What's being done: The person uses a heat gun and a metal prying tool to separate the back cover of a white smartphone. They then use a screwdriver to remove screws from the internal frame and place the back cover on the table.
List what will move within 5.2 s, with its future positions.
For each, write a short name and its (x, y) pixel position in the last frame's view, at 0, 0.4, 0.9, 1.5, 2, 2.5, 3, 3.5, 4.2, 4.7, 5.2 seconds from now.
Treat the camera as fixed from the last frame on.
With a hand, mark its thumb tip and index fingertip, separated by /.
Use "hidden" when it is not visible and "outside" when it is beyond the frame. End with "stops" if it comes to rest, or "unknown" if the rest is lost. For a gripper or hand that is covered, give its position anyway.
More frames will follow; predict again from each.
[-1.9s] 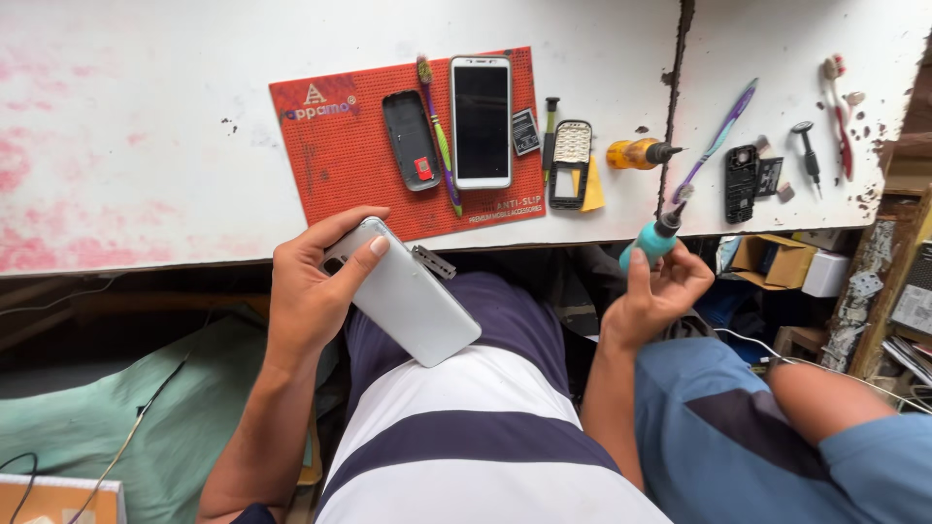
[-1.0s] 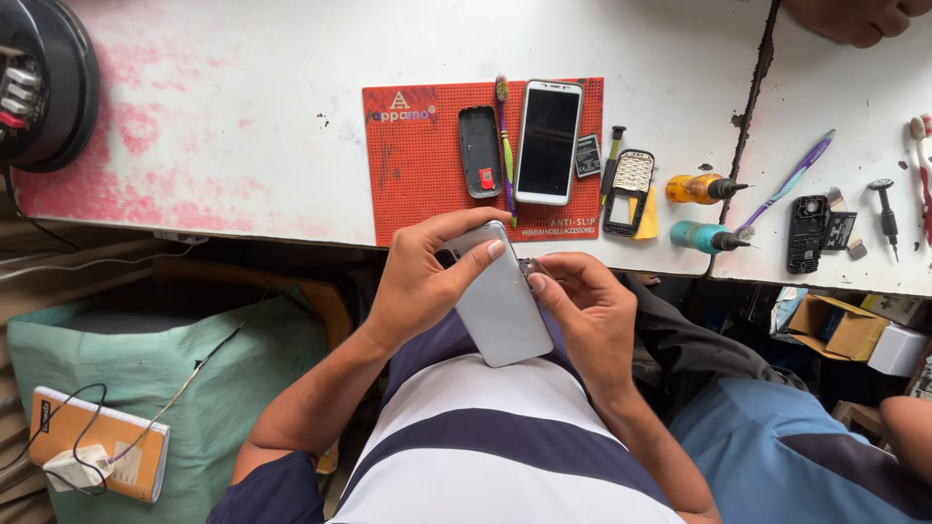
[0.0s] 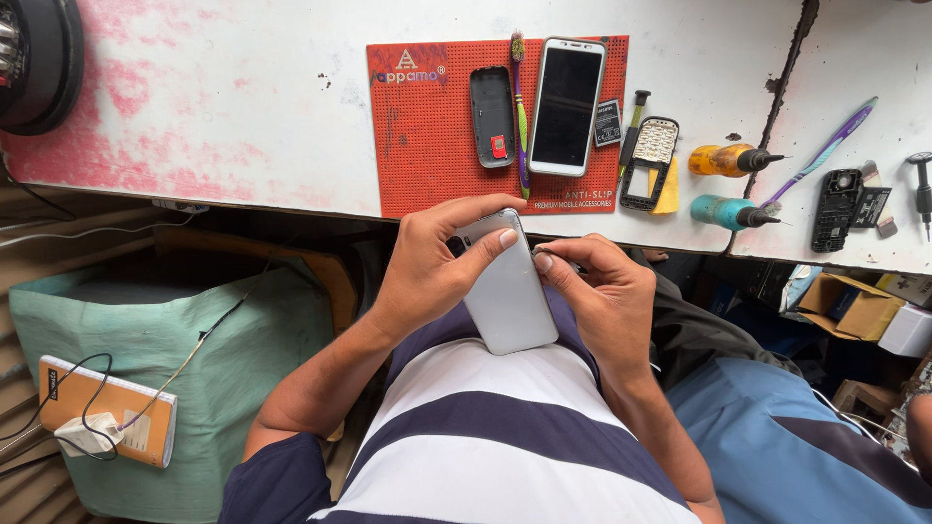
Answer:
silver-white smartphone: (504, 284) (507, 287) (507, 290) (505, 294) (504, 298) (504, 306) (502, 313) (500, 318) (502, 320) (503, 325) (502, 331)
razor blade: (545, 258) (548, 264) (549, 271) (547, 279) (550, 294) (553, 311) (554, 327) (554, 341) (554, 340) (553, 343) (555, 351)
left hand: (513, 239)/(519, 204) (517, 244)/(525, 211) (517, 248)/(525, 215) (516, 253)/(523, 221) (511, 255)/(516, 222) (510, 265)/(517, 233) (507, 272)/(514, 243) (503, 280)/(510, 252) (501, 284)/(506, 254) (507, 291)/(514, 261) (508, 296)/(514, 267)
right hand: (540, 262)/(539, 248) (545, 269)/(545, 255) (548, 274)/(545, 260) (546, 286)/(544, 270) (548, 299)/(544, 286) (550, 314)/(547, 302) (550, 333)/(548, 321) (551, 346)/(547, 338) (551, 345)/(546, 334) (551, 346)/(547, 338) (550, 354)/(545, 350)

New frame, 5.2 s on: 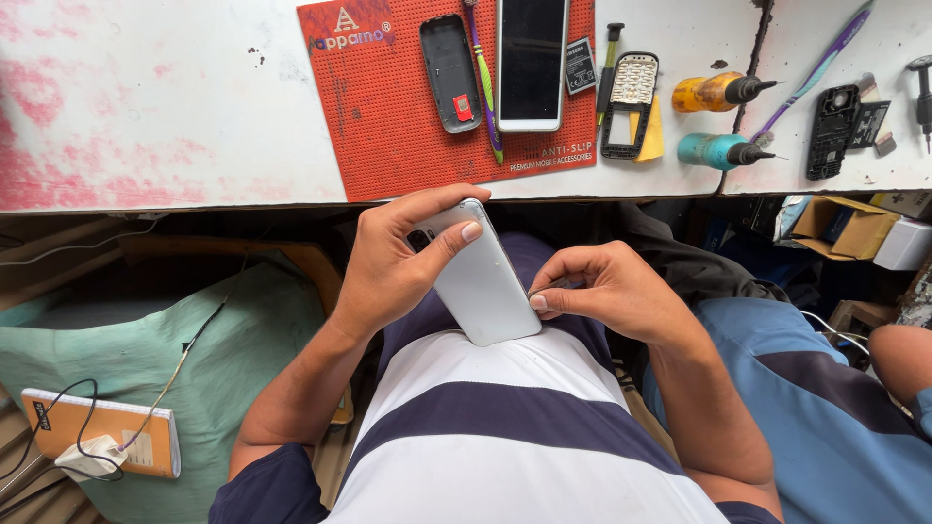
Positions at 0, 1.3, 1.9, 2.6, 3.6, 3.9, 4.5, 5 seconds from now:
silver-white smartphone: (475, 275) (460, 281) (450, 273) (445, 263) (455, 261) (455, 261) (454, 261) (462, 258)
teal squeeze bottle: (717, 150) (717, 150) (717, 150) (690, 267) (627, 341) (628, 340) (761, 236) (726, 137)
razor blade: (545, 294) (533, 297) (527, 273) (525, 262) (537, 273) stops
left hand: (476, 232)/(481, 196) (464, 264)/(452, 210) (445, 247)/(428, 192) (438, 241)/(421, 189) (455, 242)/(444, 188) (456, 244)/(443, 190) (453, 242)/(440, 187) (458, 239)/(446, 181)
right hand: (539, 298)/(534, 294) (531, 300)/(523, 292) (628, 218)/(636, 199) (668, 266)/(710, 239) (604, 342)/(641, 317) (605, 340)/(641, 314) (740, 240)/(795, 231) (699, 108)/(775, 81)

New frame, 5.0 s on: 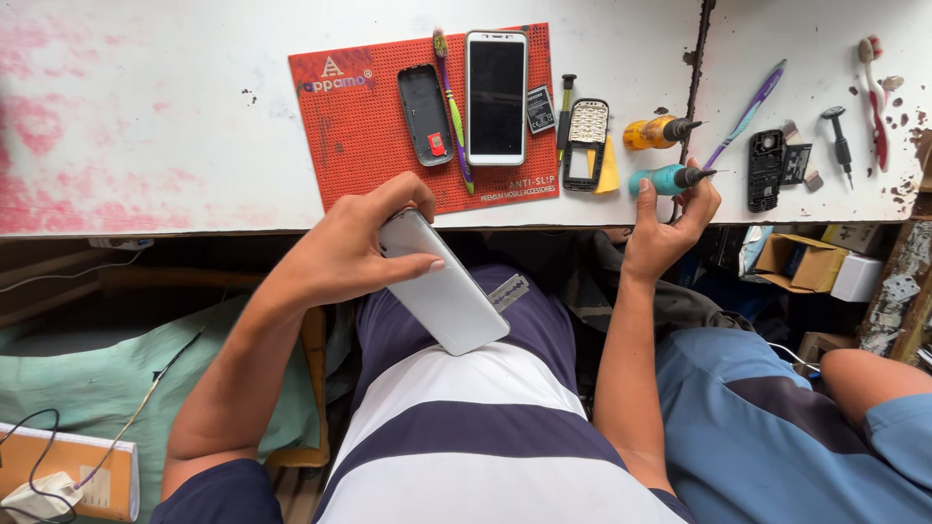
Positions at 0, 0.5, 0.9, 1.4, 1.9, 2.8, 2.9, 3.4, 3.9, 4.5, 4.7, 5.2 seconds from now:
silver-white smartphone: (440, 284) (452, 284) (453, 288) (453, 293) (455, 298) (453, 297) (453, 297) (447, 287) (445, 282) (443, 271) stops
teal squeeze bottle: (664, 180) (654, 182) (654, 182) (654, 182) (654, 182) (654, 182) (654, 182) (654, 182) (663, 193) (588, 358) stops
razor blade: (507, 293) (518, 300) (519, 305) (520, 314) (521, 321) (520, 324) (521, 324) (515, 302) (515, 294) stops
left hand: (437, 266)/(425, 216) (466, 261)/(445, 216) (468, 265)/(447, 223) (471, 269)/(452, 231) (475, 277)/(456, 236) (478, 277)/(458, 237) (479, 279)/(459, 237) (461, 261)/(438, 222) (457, 254)/(429, 217) (447, 244)/(427, 214) (440, 237)/(426, 213) (442, 239)/(427, 217)
right hand: (642, 157)/(699, 135) (514, 315)/(502, 295) (513, 310)/(509, 304) (510, 321)/(506, 310) (512, 328)/(509, 319) (515, 331)/(509, 321) (515, 331)/(509, 321) (614, 239)/(610, 233) (637, 183)/(688, 164) (555, 365)/(603, 345) stops

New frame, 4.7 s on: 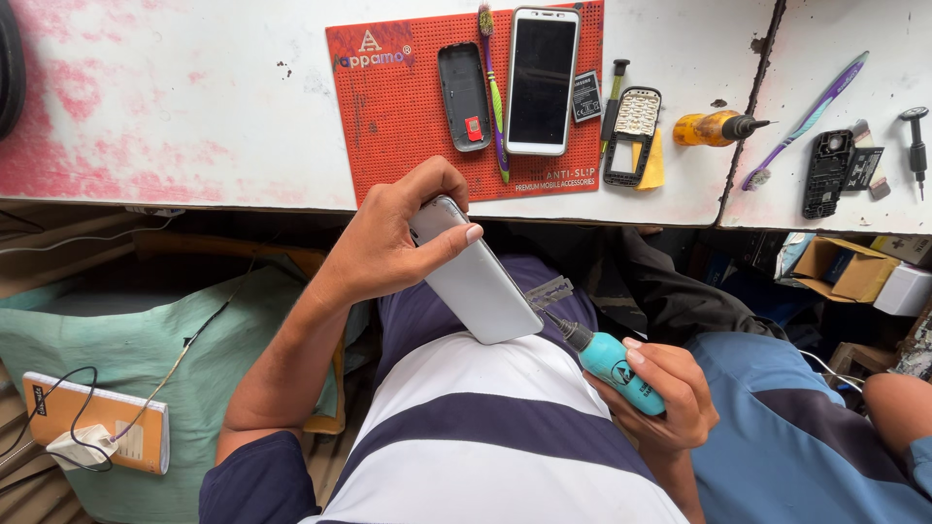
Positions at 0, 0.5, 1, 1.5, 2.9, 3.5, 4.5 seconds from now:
silver-white smartphone: (475, 272) (473, 274) (476, 277) (477, 277) (474, 279) (485, 282) (480, 293)
teal squeeze bottle: (617, 368) (617, 371) (618, 375) (623, 378) (724, 183) stops
razor blade: (549, 293) (549, 295) (550, 297) (552, 297) (549, 297) (553, 303) (544, 321)
left hand: (475, 236)/(462, 209) (477, 239)/(463, 214) (478, 242)/(467, 215) (481, 241)/(468, 214) (488, 245)/(478, 230) (505, 249)/(494, 237) (497, 265)/(486, 254)
right hand: (582, 368)/(633, 357) (582, 371)/(631, 359) (585, 375)/(633, 362) (588, 376)/(637, 366) (713, 154)/(781, 147) (547, 311)/(540, 299) (539, 325)/(531, 316)

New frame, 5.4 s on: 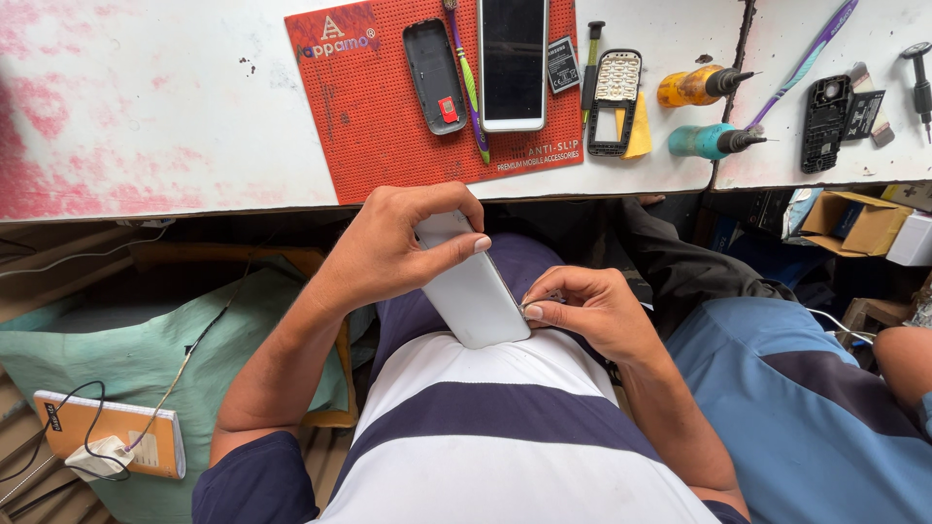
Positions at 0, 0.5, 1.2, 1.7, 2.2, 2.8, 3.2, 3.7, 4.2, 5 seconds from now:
razor blade: (539, 304) (537, 302) (537, 307) (531, 285) (528, 281) (526, 281) (530, 284) (535, 291) (535, 297) (530, 291)
left hand: (485, 247)/(476, 234) (482, 242)/(474, 234) (461, 233)/(451, 224) (473, 232)/(459, 224) (469, 234)/(458, 226) (467, 232)/(454, 228) (471, 236)/(456, 231) (475, 240)/(459, 233) (479, 248)/(468, 233) (477, 277)/(488, 248)
right hand: (534, 310)/(527, 302) (533, 306)/(527, 299) (536, 304)/(530, 297) (533, 292)/(525, 277) (535, 286)/(536, 271) (527, 290)/(525, 277) (527, 290)/(526, 280) (532, 299)/(528, 289) (533, 300)/(527, 291) (529, 292)/(523, 289)

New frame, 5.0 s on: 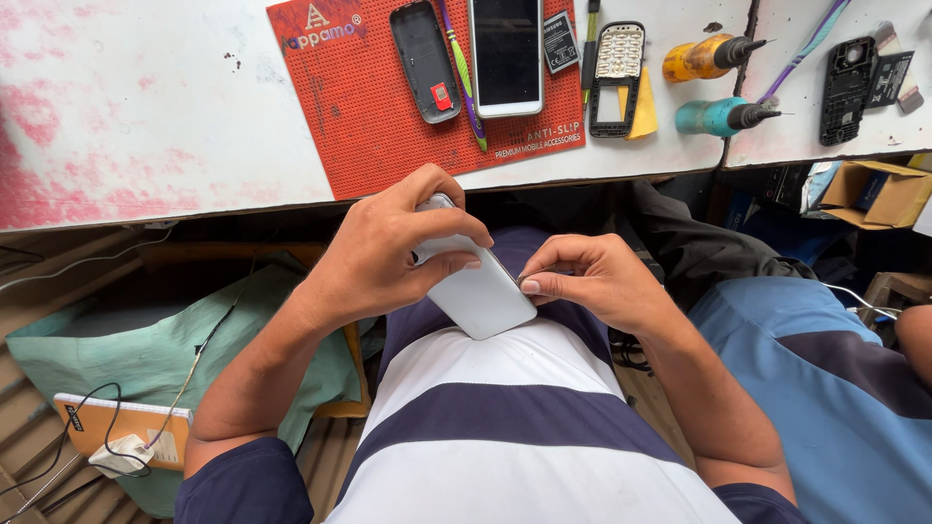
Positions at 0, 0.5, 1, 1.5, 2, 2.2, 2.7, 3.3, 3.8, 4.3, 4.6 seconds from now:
silver-white smartphone: (469, 269) (470, 268) (450, 273) (487, 280) (491, 284) (492, 286) (482, 286) (460, 293) (434, 300) (466, 282) (491, 277)
razor blade: (530, 282) (534, 288) (518, 259) (547, 243) (549, 247) (551, 246) (596, 153) (578, 115) stops
flat metal prying tool: (897, 68) (897, 68) (897, 68) (897, 68) (897, 68) (897, 68) (897, 68) (897, 68) (897, 68) (927, 40) outside
left hand: (473, 272)/(482, 242) (473, 270)/(482, 242) (439, 281)/(448, 242) (493, 288)/(498, 256) (533, 296)/(525, 270) (539, 296)/(530, 268) (529, 296)/(521, 268) (505, 325)/(505, 283) (481, 329)/(484, 298) (519, 301)/(517, 270) (545, 300)/(544, 272)
right hand: (529, 284)/(523, 281) (532, 289)/(524, 287) (510, 280)/(497, 243) (558, 284)/(556, 226) (563, 264)/(550, 245) (555, 254)/(550, 253) (594, 138)/(599, 134) (567, 217)/(574, 198) outside outside outside

